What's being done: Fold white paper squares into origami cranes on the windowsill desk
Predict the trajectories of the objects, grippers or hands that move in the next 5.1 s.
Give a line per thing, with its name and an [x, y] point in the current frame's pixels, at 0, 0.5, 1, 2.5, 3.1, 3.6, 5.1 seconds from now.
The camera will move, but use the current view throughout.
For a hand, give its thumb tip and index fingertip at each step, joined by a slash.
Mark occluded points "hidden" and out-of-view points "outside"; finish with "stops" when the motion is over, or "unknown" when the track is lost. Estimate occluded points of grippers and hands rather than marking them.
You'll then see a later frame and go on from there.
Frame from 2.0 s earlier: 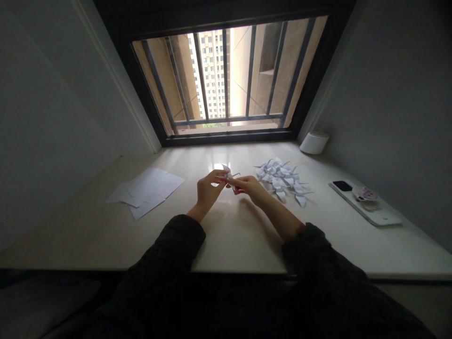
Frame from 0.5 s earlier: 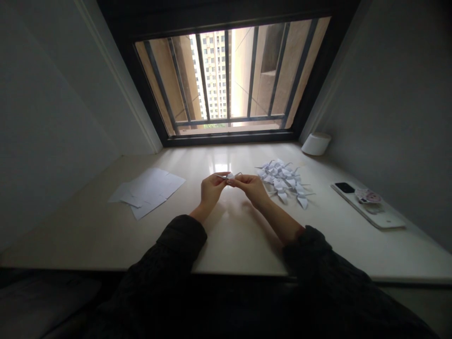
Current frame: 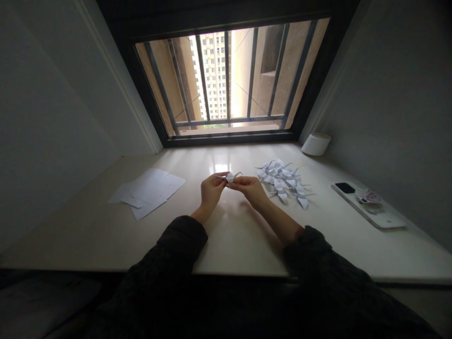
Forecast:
white origami crane: [230, 178] [227, 177] [231, 179] [295, 181] hidden hidden hidden
white paper square: [148, 188] [148, 188] [148, 188] [148, 188] [148, 188] [148, 188] [217, 171]
left hand: [230, 180]/[228, 173] [227, 178]/[224, 170] [231, 181]/[228, 170] [239, 187]/[239, 182] [235, 184]/[235, 179] [188, 177]/[185, 172] [217, 170]/[209, 164]
right hand: [228, 186]/[228, 182] [227, 192]/[225, 183] [240, 176]/[239, 173] [301, 183]/[302, 180] [293, 162]/[293, 161] [226, 190]/[223, 188] [230, 178]/[231, 176]

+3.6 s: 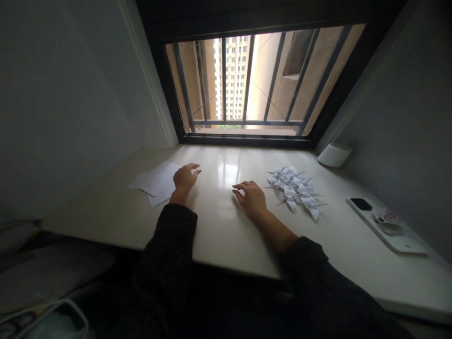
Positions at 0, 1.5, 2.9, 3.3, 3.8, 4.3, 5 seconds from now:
white paper square: [160, 179] [229, 170] [236, 173] [236, 173] [236, 173] [234, 174] [235, 178]
left hand: [201, 173]/[198, 168] [229, 169]/[221, 163] [234, 169]/[233, 171] [235, 171]/[234, 169] [233, 169]/[233, 170] [232, 170]/[232, 172] [236, 174]/[233, 174]
right hand: [235, 190]/[232, 187] [241, 179]/[242, 177] [245, 175]/[245, 168] [243, 176]/[245, 168] [243, 175]/[245, 168] [242, 177]/[243, 169] [240, 180]/[241, 171]

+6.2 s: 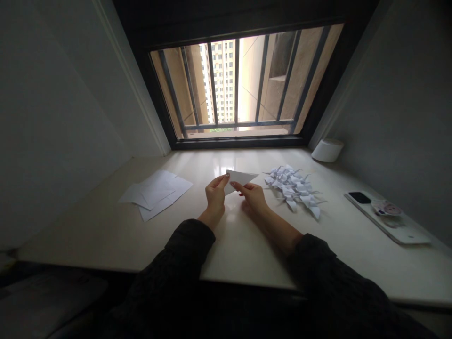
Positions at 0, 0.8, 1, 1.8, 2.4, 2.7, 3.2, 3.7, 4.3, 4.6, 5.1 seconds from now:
white paper square: [237, 179] [232, 178] [232, 178] [240, 172] [227, 169] [234, 171] [235, 178] [233, 169] [232, 171] [230, 172] [228, 175]
left hand: [230, 174]/[229, 175] [226, 172]/[225, 174] [225, 172]/[223, 175] [240, 182]/[238, 184] [228, 176]/[226, 178] [231, 179]/[229, 180] [234, 183]/[229, 186] [238, 182]/[238, 182] [234, 180]/[232, 185] [224, 172]/[223, 177] [211, 168]/[211, 177]
right hand: [233, 183]/[236, 189] [233, 184]/[235, 191] [232, 184]/[234, 192] [243, 177]/[244, 184] [276, 162]/[274, 167] [266, 165]/[263, 163] [245, 184]/[246, 187] [243, 179]/[240, 184] [236, 185]/[236, 190] [233, 186]/[234, 192] [232, 189]/[234, 195]

